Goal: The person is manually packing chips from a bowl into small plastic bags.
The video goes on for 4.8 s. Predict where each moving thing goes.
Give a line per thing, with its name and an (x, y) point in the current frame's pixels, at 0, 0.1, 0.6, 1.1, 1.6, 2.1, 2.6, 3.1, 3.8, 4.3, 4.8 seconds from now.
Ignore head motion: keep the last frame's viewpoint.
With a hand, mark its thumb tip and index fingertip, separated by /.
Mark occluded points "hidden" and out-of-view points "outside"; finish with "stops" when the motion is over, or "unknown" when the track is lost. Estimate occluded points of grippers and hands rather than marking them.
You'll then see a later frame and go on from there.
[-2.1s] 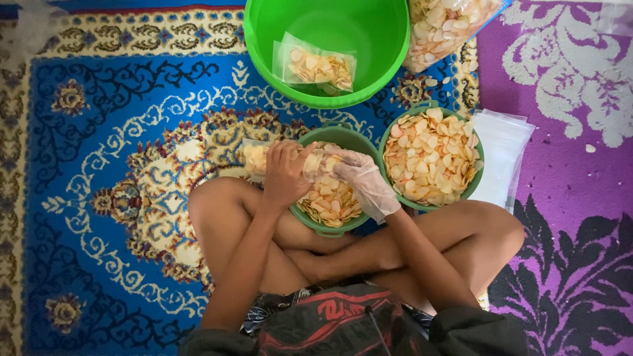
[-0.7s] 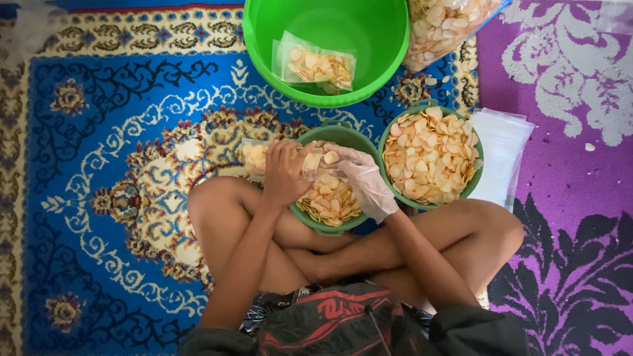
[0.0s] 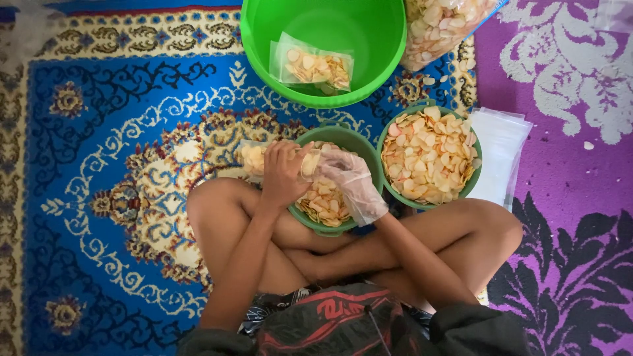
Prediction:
small clear plastic bag of chips: (283, 160) (283, 160) (284, 160) (281, 163) (274, 165) (271, 164) (288, 166) (286, 167) (285, 171) (293, 167) (294, 168)
left hand: (320, 171)/(314, 143) (320, 171)/(312, 142) (302, 168)/(272, 134) (302, 171)/(261, 138) (301, 167)/(255, 137) (299, 166)/(253, 142) (317, 177)/(298, 139) (318, 180)/(306, 141) (325, 182)/(312, 147) (320, 180)/(307, 140) (319, 180)/(304, 137)
right hand: (321, 171)/(323, 150) (322, 168)/(322, 150) (323, 179)/(328, 149) (329, 187)/(329, 174) (316, 195)/(319, 183) (324, 184)/(324, 177) (340, 169)/(328, 163) (338, 176)/(330, 155) (332, 181)/(318, 159) (333, 166)/(331, 152) (337, 170)/(341, 167)

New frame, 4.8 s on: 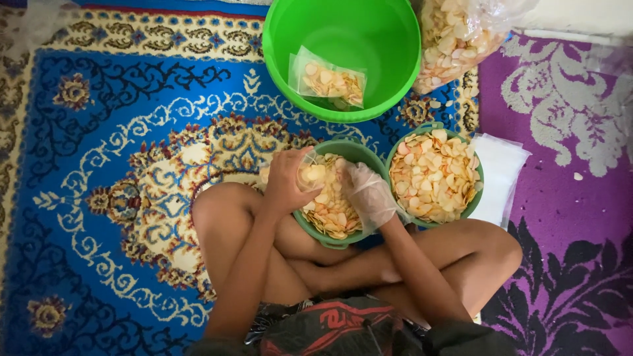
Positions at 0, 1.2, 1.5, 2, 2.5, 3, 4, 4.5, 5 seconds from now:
small clear plastic bag of chips: (301, 174) (293, 177) (294, 175) (294, 175) (296, 176) (295, 175) (291, 175) (282, 175) (271, 179)
left hand: (324, 188)/(313, 145) (321, 190)/(316, 152) (324, 192)/(322, 158) (325, 191)/(320, 160) (324, 193)/(320, 158) (328, 189)/(317, 164) (325, 190)/(321, 157) (310, 184)/(268, 154) (301, 186)/(252, 158)
right hand: (341, 179)/(344, 176) (345, 189)/(341, 184) (346, 188)/(334, 177) (336, 187)/(334, 170) (338, 190)/(333, 168) (339, 194)/(335, 169) (334, 185)/(329, 172) (337, 165)/(337, 155) (329, 194)/(330, 187)

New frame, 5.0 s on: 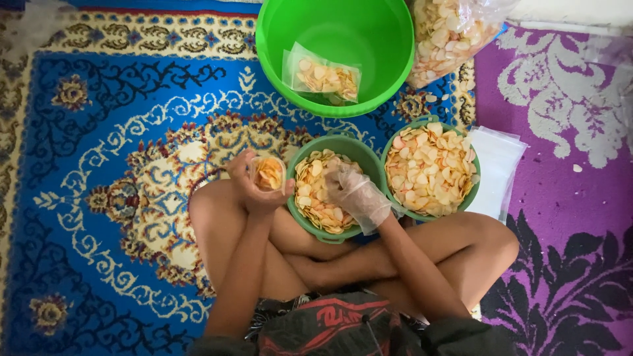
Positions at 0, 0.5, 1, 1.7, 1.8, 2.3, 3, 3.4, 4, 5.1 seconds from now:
small clear plastic bag of chips: (268, 173) (283, 167) (290, 169) (288, 169) (289, 169) (294, 167) (263, 179) (280, 176) (296, 168) (295, 165)
left hand: (298, 180)/(249, 152) (308, 174)/(273, 142) (322, 186)/(310, 143) (325, 182)/(311, 145) (325, 181)/(311, 145) (314, 179)/(289, 144) (289, 192)/(241, 156) (307, 191)/(268, 156) (323, 179)/(299, 144) (317, 173)/(289, 140)
right hand: (327, 188)/(328, 181) (329, 179)/(329, 173) (349, 169)/(339, 154) (324, 184)/(316, 156) (324, 181)/(313, 157) (347, 162)/(335, 157) (341, 177)/(338, 171) (337, 175)/(335, 173) (328, 168)/(325, 159) (327, 153)/(327, 138)

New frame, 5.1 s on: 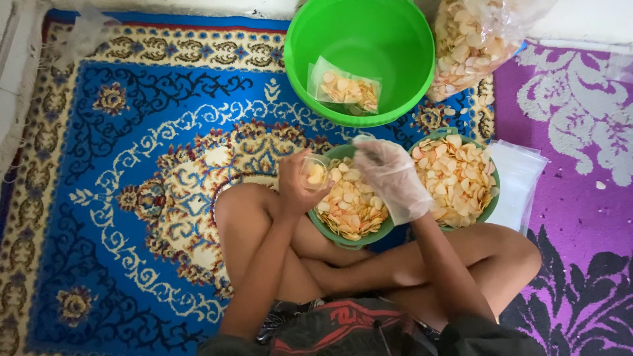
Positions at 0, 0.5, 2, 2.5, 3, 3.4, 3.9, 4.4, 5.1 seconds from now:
small clear plastic bag of chips: (315, 173) (316, 169) (317, 172) (304, 191) (336, 201) (326, 211) (344, 233) (336, 225) (335, 233)
left hand: (336, 182)/(311, 149) (336, 177)/(310, 146) (338, 180)/(316, 147) (342, 212)/(284, 162) (331, 234)/(329, 174) (335, 262)/(318, 188) (344, 220)/(341, 196) (326, 218)/(320, 186) (322, 235)/(327, 221)
right hand: (348, 162)/(348, 147) (342, 185)/(335, 166) (329, 170)/(320, 147) (332, 215)/(334, 164) (322, 217)/(325, 177) (311, 229)/(313, 197) (325, 234)/(325, 210) (340, 217)/(338, 214) (357, 229)/(347, 209)

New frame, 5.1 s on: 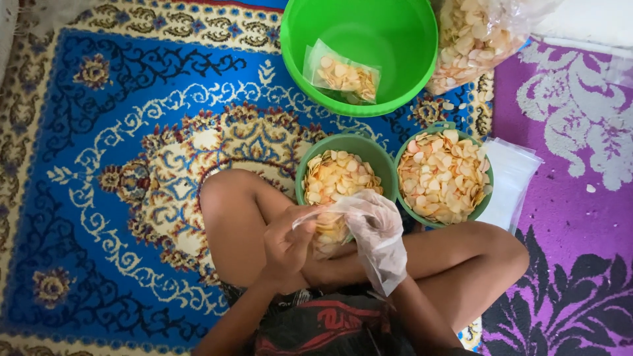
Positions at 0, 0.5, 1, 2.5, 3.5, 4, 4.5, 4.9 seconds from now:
small clear plastic bag of chips: (329, 224) (340, 213) (287, 166) (305, 160) (303, 179) (328, 203) (333, 206) (342, 208)
left hand: (316, 225)/(321, 211) (356, 253)/(332, 190) (307, 170)/(272, 150) (318, 169)/(297, 143) (326, 191)/(293, 153) (326, 196)/(319, 183) (336, 188)/(333, 183) (345, 189)/(342, 181)
right hand: (352, 221)/(342, 200) (350, 205)/(352, 176) (340, 191)/(347, 183) (317, 157)/(322, 151) (318, 184)/(324, 143) (341, 183)/(341, 177) (347, 180)/(356, 168) (347, 189)/(359, 174)

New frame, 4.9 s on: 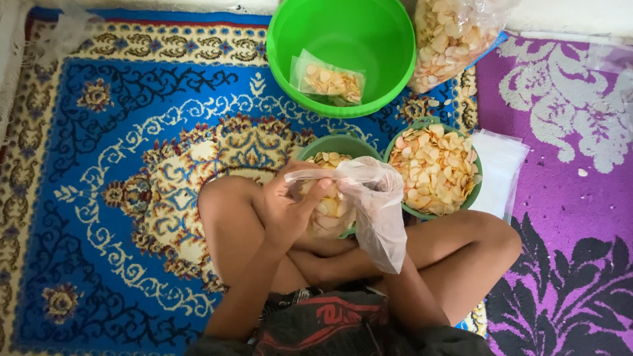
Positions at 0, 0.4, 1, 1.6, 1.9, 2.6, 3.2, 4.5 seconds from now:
small clear plastic bag of chips: (328, 203) (332, 205) (331, 201) (338, 210) (336, 214) (331, 213) (336, 84) (329, 84)
left hand: (330, 184)/(327, 177) (326, 188)/(324, 182) (307, 182)/(308, 179) (333, 199)/(329, 191) (333, 200)/(333, 197) (334, 201)/(332, 198) (299, 65)/(300, 62) (344, 98)/(350, 95)
right hand: (331, 184)/(341, 169) (340, 180)/(348, 163) (352, 179)/(357, 158) (372, 180)/(373, 154) (373, 181)/(372, 152) (371, 190)/(368, 152) (412, 174)/(417, 159) (447, 171)/(453, 157)

